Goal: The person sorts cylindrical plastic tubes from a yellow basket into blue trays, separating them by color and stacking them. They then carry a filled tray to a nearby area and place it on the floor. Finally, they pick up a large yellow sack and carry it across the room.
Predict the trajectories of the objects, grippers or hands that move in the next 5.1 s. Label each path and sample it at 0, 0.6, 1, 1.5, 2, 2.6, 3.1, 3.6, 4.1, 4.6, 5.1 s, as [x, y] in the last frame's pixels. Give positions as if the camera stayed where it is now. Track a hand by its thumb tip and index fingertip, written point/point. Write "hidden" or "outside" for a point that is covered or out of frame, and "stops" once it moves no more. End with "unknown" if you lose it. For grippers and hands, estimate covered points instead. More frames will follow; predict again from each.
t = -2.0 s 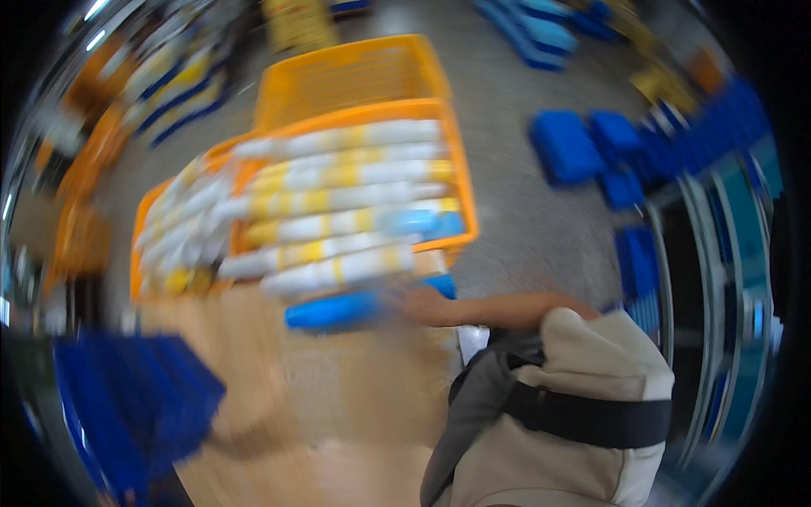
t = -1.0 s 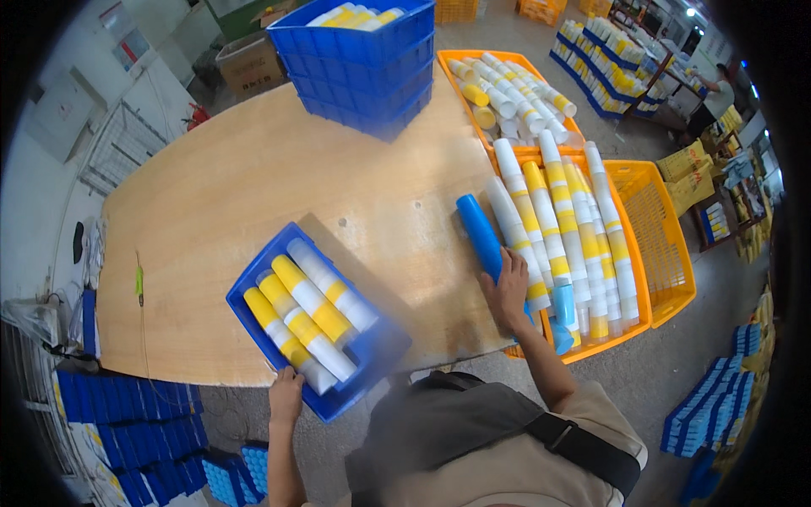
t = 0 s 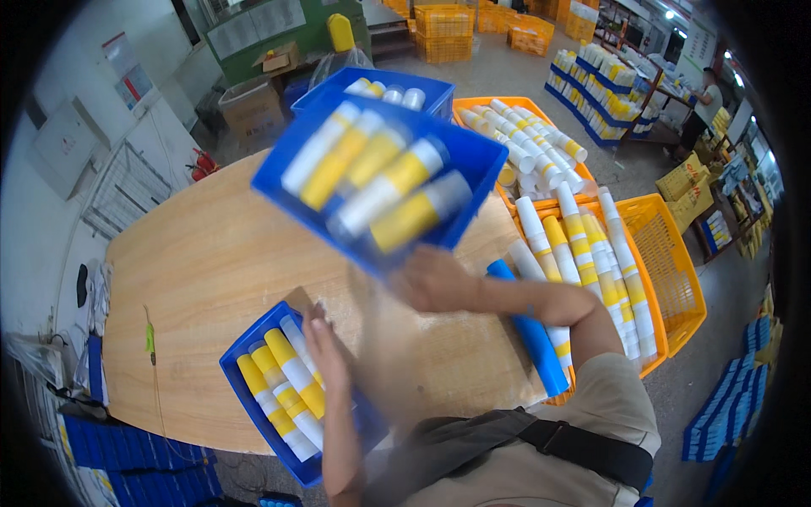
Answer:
blue plastic tray: [294, 390] [284, 391] [270, 392] [231, 411] [227, 412] [205, 414] stops
blue plastic tray: [378, 177] [375, 312] [364, 338] [314, 378] [295, 375] [265, 393] [258, 401] stops
blue plastic tray: [380, 95] [380, 95] [379, 123] [416, 299] [393, 316] [355, 351] [341, 360] stops
blue plastic tray: [380, 160] [380, 160] [380, 160] [380, 160] [380, 160] [397, 159] [442, 323] [452, 322] stops
light blue tube stack: hidden hidden hidden [362, 290] [344, 303] [314, 335] [303, 337] [309, 340] stops
pale yellow and clear tube stack: hidden hidden hidden hidden hidden hidden [430, 289] [445, 284] [447, 285] [429, 258] [390, 282]
white tube stack: hidden hidden hidden hidden hidden hidden [450, 283] [467, 279] [466, 273] [468, 245] [425, 273]
yellow tube stack with white end: hidden hidden hidden [402, 131] [402, 131] [431, 218] [461, 327] [486, 352] [499, 362] stops
white tube stack with yellow rim: hidden hidden hidden [384, 253] [382, 271] [350, 312] stops
white and yellow tube stack: hidden hidden hidden [401, 265] [386, 295] [353, 337] [342, 335] stops
translucent white tube stack: hidden hidden hidden [420, 279] [400, 319] [359, 362] stops
translucent white tube stack: hidden hidden hidden [441, 295] [408, 346] [362, 386] [351, 383] [358, 384] stops
white tube stack with yellow band: [319, 148] [335, 278] [330, 290] [290, 329] [283, 324] [258, 344] [247, 355] stops
yellow tube stack with white end: [341, 160] [350, 295] [343, 310] [299, 350] [292, 346] [263, 365] [253, 375] stops
yellow and clear tube stack: [374, 158] [370, 310] [358, 327] [314, 368] [304, 366] [274, 385] [261, 394] stops
left hand: [319, 324]/[310, 311] [357, 383]/[321, 378] [333, 400]/[310, 395] [282, 422]/[261, 414] [365, 352]/[324, 350] [314, 393]/[295, 388] [301, 394]/[281, 389] [345, 368]/[330, 358] [454, 314]/[454, 288] [410, 253]/[411, 242] [371, 277]/[371, 272]
right hand: [392, 285]/[406, 281] [387, 235]/[379, 213] [395, 131]/[404, 130] [428, 368]/[433, 360] [391, 237]/[390, 220] [441, 137]/[445, 136] [427, 396]/[435, 379] [426, 412]/[430, 377] [477, 296]/[467, 286] [470, 231]/[464, 235] [420, 259]/[417, 258]

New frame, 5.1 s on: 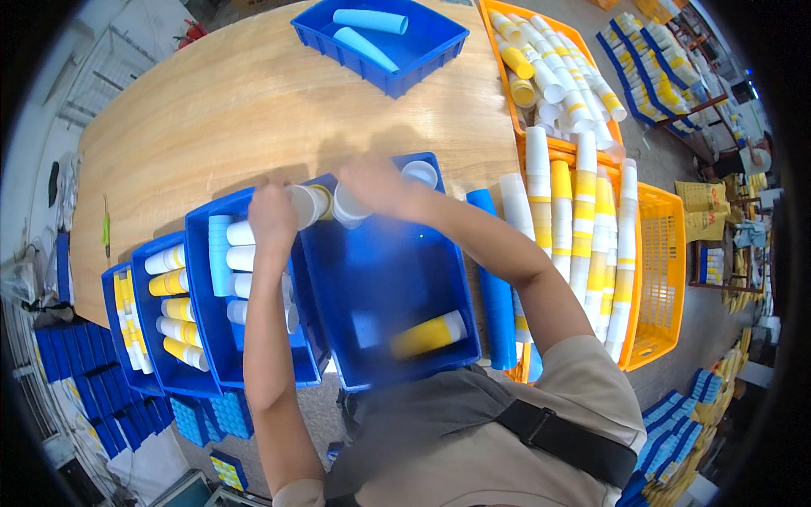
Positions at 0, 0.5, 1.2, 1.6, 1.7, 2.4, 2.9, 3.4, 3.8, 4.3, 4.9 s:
pale yellow and clear tube stack: [308, 204] [381, 223] hidden hidden hidden hidden hidden hidden hidden hidden hidden
white tube stack: [354, 203] [436, 208] hidden hidden hidden hidden hidden hidden hidden hidden hidden
yellow tube stack with white end: [428, 335] [428, 335] [424, 337] [395, 305] [403, 316] [359, 338] hidden hidden hidden hidden hidden
white tube stack with yellow rim: [242, 233] [242, 233] [242, 233] [242, 233] [242, 233] [242, 233] [251, 233] [293, 299] [384, 382] [368, 348] hidden
left hand: [282, 195]/[286, 187] [361, 217]/[370, 202] [362, 337]/[361, 328] [396, 347]/[404, 322] [387, 352]/[400, 329] [331, 334]/[340, 316] [281, 232]/[282, 210] [292, 299]/[276, 274] [378, 385]/[365, 371] [343, 345]/[347, 327] [299, 280]/[295, 276]
right hand: [349, 183]/[348, 180] [444, 185]/[441, 186] [421, 347]/[411, 316] [413, 272]/[390, 279] [423, 263]/[391, 269] [389, 270]/[366, 272] [388, 298]/[381, 292] [406, 290]/[372, 300] [447, 293]/[416, 298] [426, 297]/[407, 306] [427, 320]/[429, 307]

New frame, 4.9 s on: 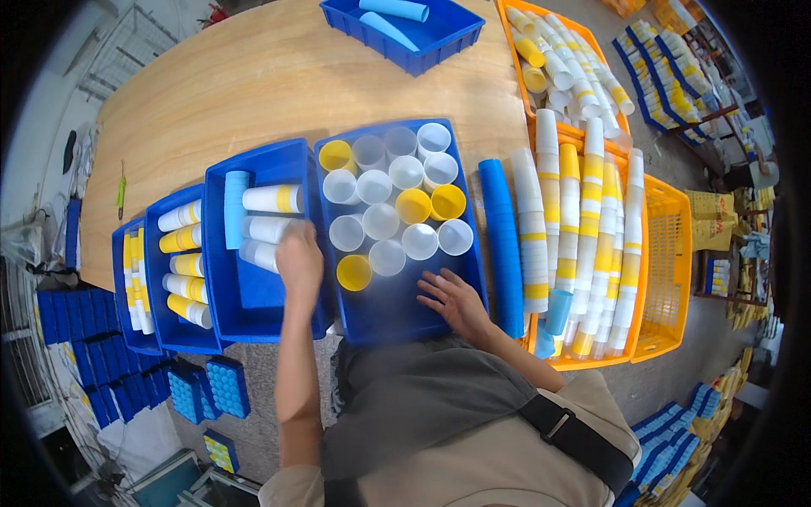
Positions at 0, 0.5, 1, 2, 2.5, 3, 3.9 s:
white and yellow tube stack: [272, 199] [272, 197] [351, 321] hidden hidden hidden hidden
translucent white tube stack: [267, 229] [267, 229] [267, 229] [267, 229] [271, 219] [366, 327] [360, 339]
left hand: [313, 230]/[310, 227] [273, 207]/[264, 189] [343, 325]/[327, 315] [330, 275]/[328, 264] [263, 228]/[259, 206] [338, 329]/[337, 311] [338, 333]/[348, 319]
right hand: [437, 275]/[440, 269] [414, 298]/[411, 275] [448, 300]/[453, 265] [395, 307]/[382, 283] [420, 295]/[425, 262] [468, 302]/[493, 258] [423, 331]/[425, 286]

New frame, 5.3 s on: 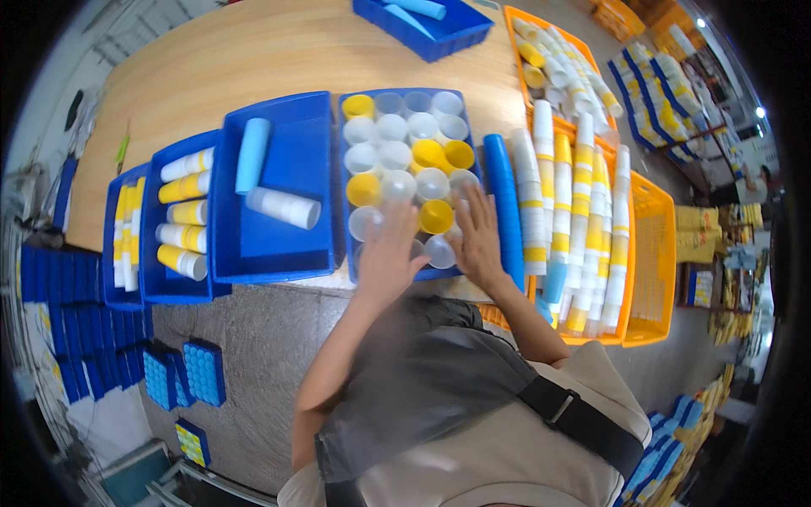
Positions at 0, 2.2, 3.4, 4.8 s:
blue plastic tray: [182, 218] [182, 218] [181, 212] [175, 202]
blue plastic tray: [275, 188] [275, 188] [257, 180] [270, 162]
blue plastic tray: [409, 181] [36, 349] hidden hidden
blue plastic tray: [422, 22] [422, 22] [422, 22] [402, 19]
light blue tube stack: [252, 156] [252, 156] [252, 156] [387, 21]
translucent white tube stack: [284, 207] [284, 207] [277, 196] [252, 171]
yellow tube stack with white end: [186, 188] hidden [171, 186] [176, 163]
left hand: [420, 260]/[410, 214] [54, 367]/[54, 367] [173, 261]/[178, 253] [270, 173]/[254, 161]
right hand: [443, 238]/[451, 201] [90, 315]/[88, 297] [210, 237]/[218, 225] [380, 63]/[389, 49]

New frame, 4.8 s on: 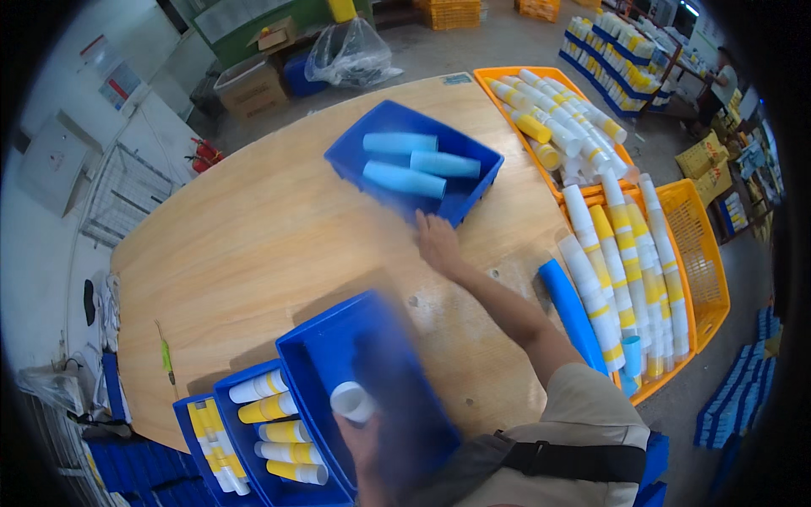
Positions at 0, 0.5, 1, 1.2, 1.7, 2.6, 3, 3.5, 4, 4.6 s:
blue plastic tray: [413, 165] [425, 233] stops
light blue tube stack: [404, 180] [407, 271] stops
translucent white tube stack: [354, 403] [328, 455] [272, 448] [271, 434] [276, 402] hidden hidden hidden hidden hidden
white tube stack with yellow band: [258, 387] [258, 387] [258, 387] [258, 387] [258, 387] [301, 410] [329, 424] [340, 425] [325, 424] [351, 435]
left hand: [380, 409]/[354, 398] [376, 442]/[344, 418] [309, 424]/[300, 407] [299, 418]/[290, 400] [291, 373]/[289, 361] [269, 354]/[259, 348] [343, 393]/[365, 393] [313, 416]/[347, 418] [303, 423]/[339, 421] [341, 431]/[372, 424]
right hand: [420, 234]/[421, 213] [362, 379]/[345, 378] [338, 363]/[329, 362] [347, 330]/[337, 341] [354, 344]/[352, 349] [345, 356]/[346, 350] [320, 377]/[318, 393] [352, 363]/[339, 376] [328, 388]/[321, 400] [380, 384]/[368, 398]

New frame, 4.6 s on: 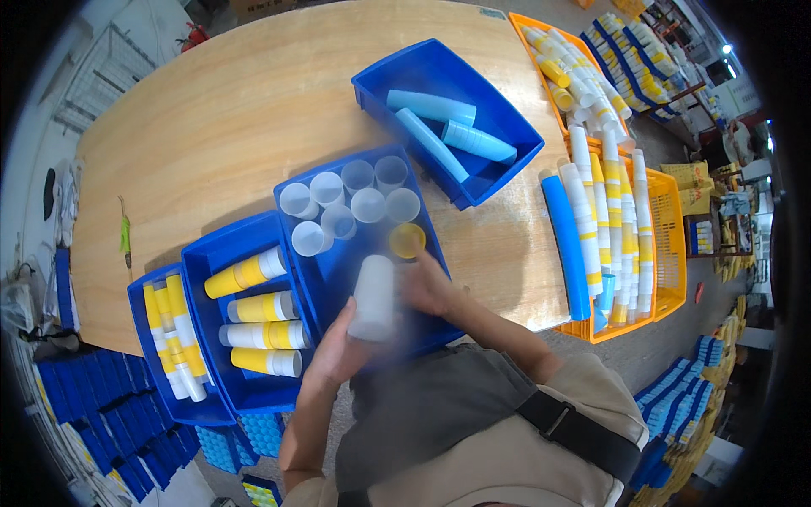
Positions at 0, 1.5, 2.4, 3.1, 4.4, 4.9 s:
yellow tube stack with white end: [246, 273] [269, 323] [373, 348] [373, 367] hidden hidden
yellow and clear tube stack: [262, 307] [262, 307] [262, 307] [262, 307] [337, 361] [352, 342]
left hand: [350, 300]/[380, 298] [249, 325]/[286, 313] [354, 355]/[381, 348] [359, 362]/[380, 349] [302, 366]/[299, 347] [328, 346]/[331, 337]
right hand: [394, 251]/[373, 270] [369, 306]/[350, 293] [383, 297]/[365, 311] [423, 292]/[405, 303] [368, 308]/[336, 295] [397, 336]/[384, 289]

